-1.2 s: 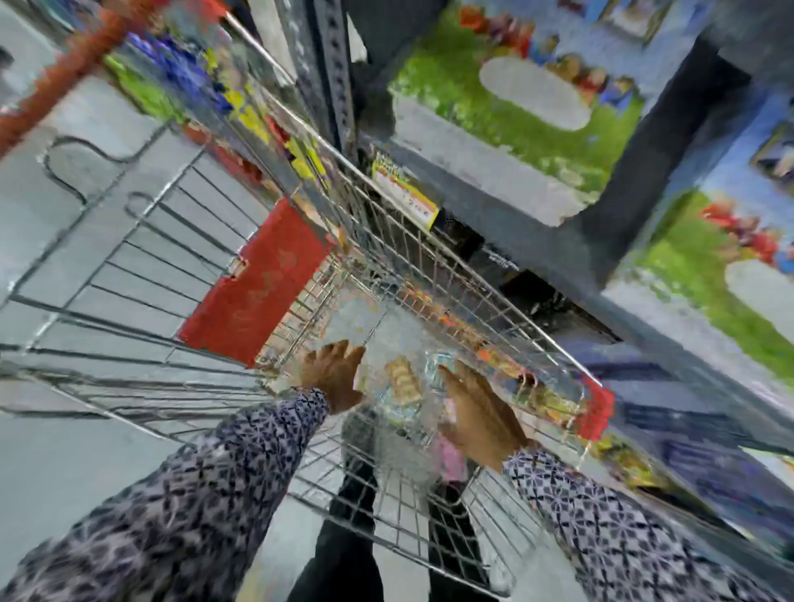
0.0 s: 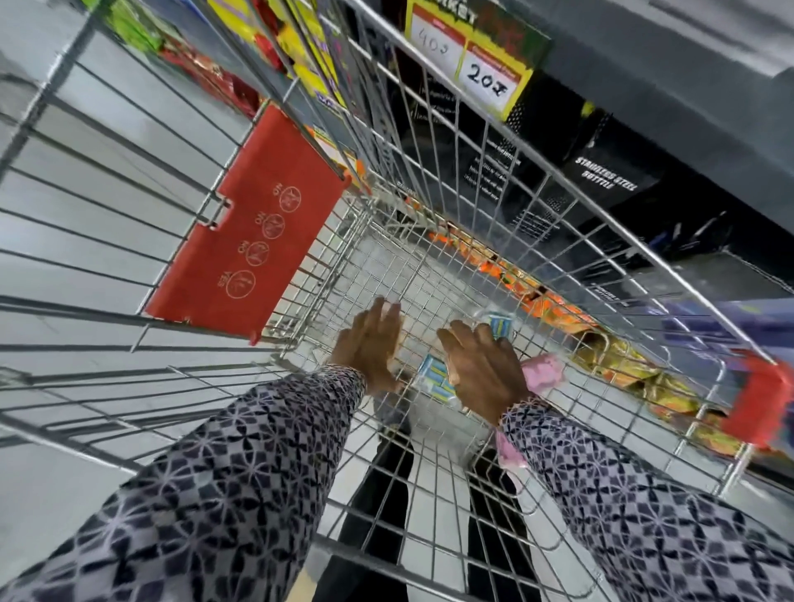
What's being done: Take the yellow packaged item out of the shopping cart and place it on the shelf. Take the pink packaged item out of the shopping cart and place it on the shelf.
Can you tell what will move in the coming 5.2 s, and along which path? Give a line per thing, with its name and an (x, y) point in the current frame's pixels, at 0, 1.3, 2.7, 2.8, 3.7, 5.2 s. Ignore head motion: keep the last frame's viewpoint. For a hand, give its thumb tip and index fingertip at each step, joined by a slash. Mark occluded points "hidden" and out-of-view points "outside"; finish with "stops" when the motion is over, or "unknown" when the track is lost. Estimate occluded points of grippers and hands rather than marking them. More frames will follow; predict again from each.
pink eraser pack: (509, 449) (509, 449) (509, 449) (509, 449) (512, 423) hidden
pink eraser pack: (541, 371) (541, 371) (541, 371) (541, 371) (519, 373) hidden

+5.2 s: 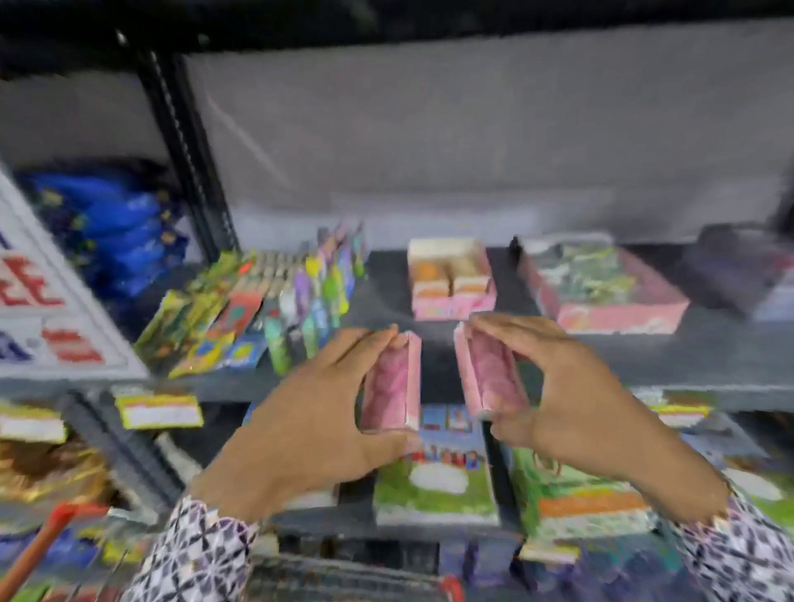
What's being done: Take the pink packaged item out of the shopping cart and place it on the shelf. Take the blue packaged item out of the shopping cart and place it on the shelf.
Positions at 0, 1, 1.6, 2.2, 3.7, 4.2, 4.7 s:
pink eraser pack: (392, 382) (430, 264) stops
pink eraser pack: (488, 370) (466, 263) stops
blue-green striped packet: outside outside outside outside (550, 286) (568, 279) (577, 260)
blue-green striped packet: outside outside outside outside (662, 277) (618, 273) (608, 275)
left hand: (427, 447)/(398, 313) (436, 280)/(431, 251) (232, 559)/(233, 526) outside (554, 290)/(528, 241) (574, 275)/(556, 267) (607, 287)/(574, 267)
right hand: (502, 431)/(471, 326) (484, 290)/(470, 258) outside/(283, 565) outside (664, 271)/(700, 266) (623, 294)/(638, 294) (624, 268)/(612, 286)

